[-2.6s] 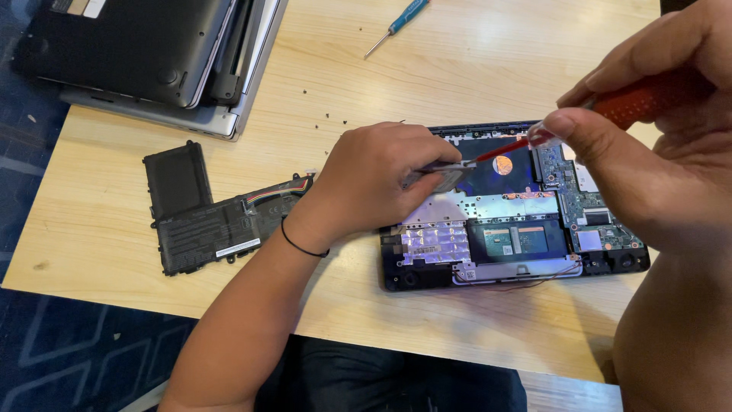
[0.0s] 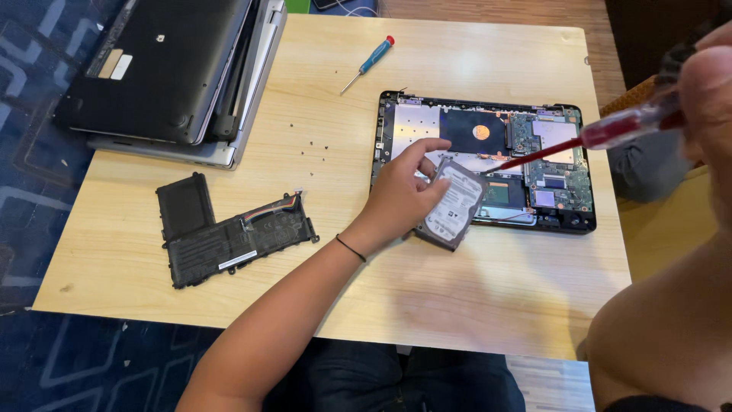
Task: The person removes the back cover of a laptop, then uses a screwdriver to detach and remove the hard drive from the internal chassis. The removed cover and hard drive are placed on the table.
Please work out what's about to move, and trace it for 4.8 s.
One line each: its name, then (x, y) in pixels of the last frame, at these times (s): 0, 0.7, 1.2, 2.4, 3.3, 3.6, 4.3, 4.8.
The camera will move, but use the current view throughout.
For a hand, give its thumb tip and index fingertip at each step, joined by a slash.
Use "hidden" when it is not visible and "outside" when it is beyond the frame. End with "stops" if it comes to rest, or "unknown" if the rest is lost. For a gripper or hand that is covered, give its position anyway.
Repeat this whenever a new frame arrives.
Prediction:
Seagate laptop hard drive: (450, 204) (362, 128) (350, 146) (341, 151) (354, 159) (352, 155) (343, 154) (355, 160)
red screwdriver with clear neck: (623, 127) (514, 98) (511, 100) (513, 110) (541, 111) (530, 107) (527, 107) (539, 113)
left hand: (445, 182)/(448, 149) (356, 132)/(349, 89) (350, 135)/(342, 84) (344, 134)/(331, 96) (357, 141)/(346, 102) (356, 137)/(343, 101) (344, 135)/(334, 95) (357, 144)/(349, 104)
right hand: (707, 57)/(687, 81) (550, 98)/(560, 74) (542, 89)/(550, 71) (520, 132)/(542, 89) (614, 114)/(615, 98) (577, 129)/(568, 97) (566, 111)/(578, 108) (632, 106)/(601, 74)

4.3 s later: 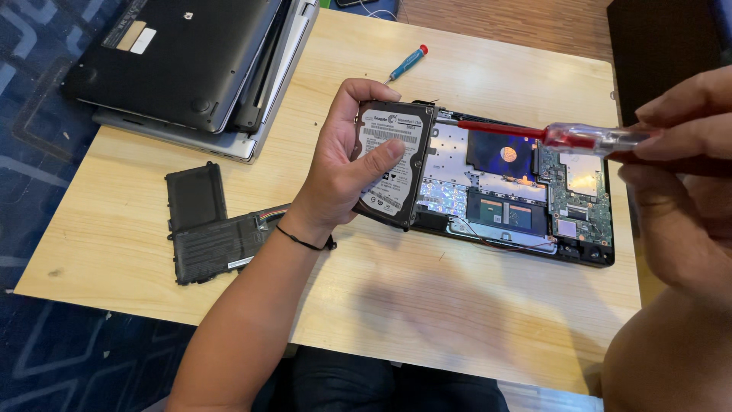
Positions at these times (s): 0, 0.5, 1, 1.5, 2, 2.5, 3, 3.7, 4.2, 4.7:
Seagate laptop hard drive: (392, 164) (403, 172) (399, 167) (383, 144) (379, 140) (379, 140) (379, 140) (389, 157) (386, 156) (382, 152)
red screwdriver with clear neck: (589, 138) (598, 145) (588, 141) (536, 195) (539, 180) (534, 187) (532, 181) (554, 179) (542, 180) (539, 179)
left hand: (399, 145)/(390, 100) (411, 155)/(403, 111) (406, 146)/(397, 106) (386, 122)/(375, 86) (383, 119)/(373, 84) (383, 120)/(373, 85) (384, 122)/(374, 88) (395, 141)/(384, 108) (392, 139)/(375, 106) (387, 134)/(368, 102)
right hand: (633, 149)/(646, 147) (715, 155)/(668, 115) (615, 174)/(629, 126) (586, 210)/(574, 193) (582, 194)/(572, 166) (573, 196)/(561, 168) (560, 175)/(556, 160) (588, 165)/(575, 156) (572, 166)/(560, 157) (573, 169)/(561, 159)

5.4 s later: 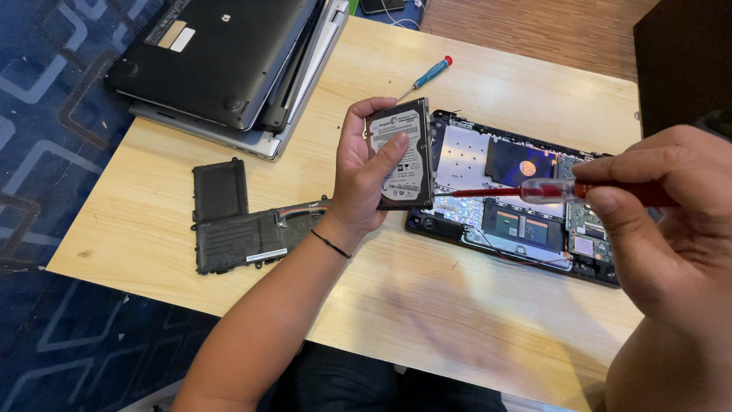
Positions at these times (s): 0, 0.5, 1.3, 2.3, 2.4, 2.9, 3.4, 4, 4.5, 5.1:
red screwdriver with clear neck: (556, 191) (555, 198) (564, 197) (564, 191) (563, 192) (565, 190) (561, 196) (570, 213) (577, 220) (576, 226)
left hand: (405, 138)/(391, 107) (413, 144)/(396, 108) (407, 137)/(390, 107) (392, 131)/(376, 98) (392, 131)/(376, 98) (394, 134)/(377, 98) (390, 131)/(374, 96) (393, 134)/(374, 100) (402, 137)/(384, 104) (406, 139)/(391, 105)
right hand: (587, 179)/(585, 169) (581, 169)/(597, 194) (594, 210)/(599, 217) (616, 194)/(615, 177) (615, 198)/(618, 180) (619, 195)/(615, 177) (611, 183)/(611, 167) (624, 198)/(610, 189) (606, 249)/(606, 207) (609, 257)/(595, 206)

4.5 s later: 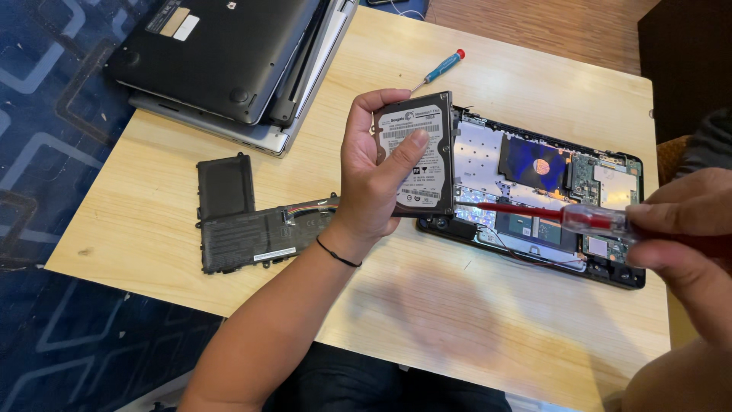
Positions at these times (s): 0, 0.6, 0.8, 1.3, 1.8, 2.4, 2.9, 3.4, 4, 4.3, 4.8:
Seagate laptop hard drive: (415, 154) (420, 157) (420, 157) (406, 145) (405, 146) (403, 143) (404, 144) (407, 144) stops
red screwdriver with clear neck: (602, 222) (603, 229) (608, 222) (583, 197) (585, 197) (584, 191) (594, 190) (592, 196) (596, 202) (593, 203) (595, 209)
left hand: (424, 135)/(403, 100) (427, 137)/(410, 100) (427, 138)/(411, 100) (411, 125)/(393, 94) (411, 127)/(394, 95) (408, 123)/(390, 86) (409, 124)/(390, 87) (413, 125)/(395, 90) (420, 135)/(403, 97) stops
right hand: (633, 254)/(631, 210) (639, 262)/(623, 208) (687, 221)/(683, 214) (683, 208)/(643, 161) (634, 227)/(643, 174) (613, 178)/(621, 225) (648, 201)/(654, 199) (656, 219)/(686, 206) (696, 221)/(653, 171) (683, 214)/(700, 160) (664, 233)/(662, 199)

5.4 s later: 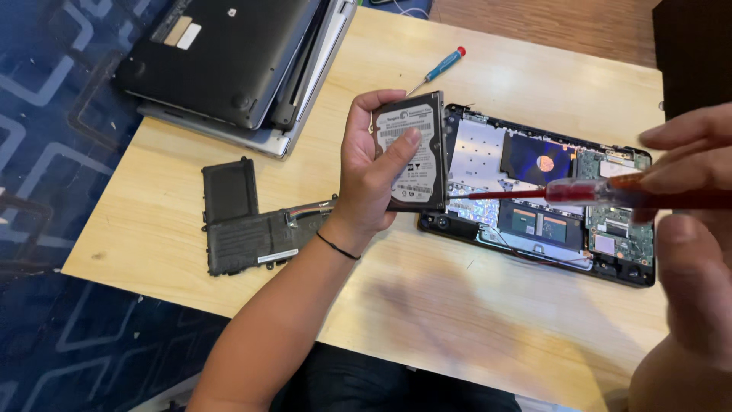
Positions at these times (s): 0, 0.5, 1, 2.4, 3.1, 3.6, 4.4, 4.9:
Seagate laptop hard drive: (409, 152) (405, 149) (402, 149) (395, 141) (394, 141) (392, 140) (395, 143) (398, 144)
red screwdriver with clear neck: (587, 192) (577, 203) (571, 197) (584, 186) (577, 185) (575, 186) (574, 188) (574, 205)
left hand: (416, 134)/(398, 98) (411, 130)/(393, 97) (408, 131)/(389, 97) (399, 122)/(380, 88) (398, 124)/(379, 89) (396, 122)/(378, 87) (400, 125)/(383, 90) (404, 124)/(387, 92)
right hand: (674, 223)/(642, 191) (688, 209)/(649, 192) (657, 196)/(630, 223) (627, 184)/(623, 183) (620, 182)/(619, 178) (612, 176)/(612, 178) (624, 190)/(641, 175) (627, 237)/(619, 207)

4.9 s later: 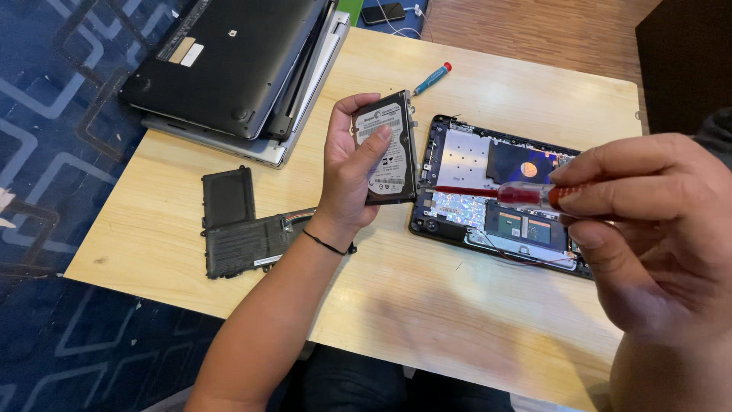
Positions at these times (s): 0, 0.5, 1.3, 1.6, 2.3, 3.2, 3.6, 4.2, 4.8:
Seagate laptop hard drive: (384, 149) (383, 147) (385, 148) (384, 146) (350, 128) (389, 149) (396, 153) (400, 158) (330, 116)
red screwdriver with clear neck: (535, 196) (542, 201) (555, 193) (548, 190) (401, 215) stops
left hand: (388, 130)/(373, 100) (386, 128)/(373, 100) (388, 130)/(375, 98) (387, 129)/(373, 97) (352, 110)/(338, 94) (395, 130)/(379, 110) (402, 136)/(387, 115) (407, 141)/(394, 118) (321, 97)/(310, 91)
right hand: (584, 224)/(578, 197) (603, 219)/(589, 212) (630, 208)/(613, 195) (611, 202)/(599, 195) (389, 256)/(388, 249) (431, 181)/(429, 173) (432, 188)/(431, 184) (436, 191)/(435, 192) (410, 158)/(409, 157)

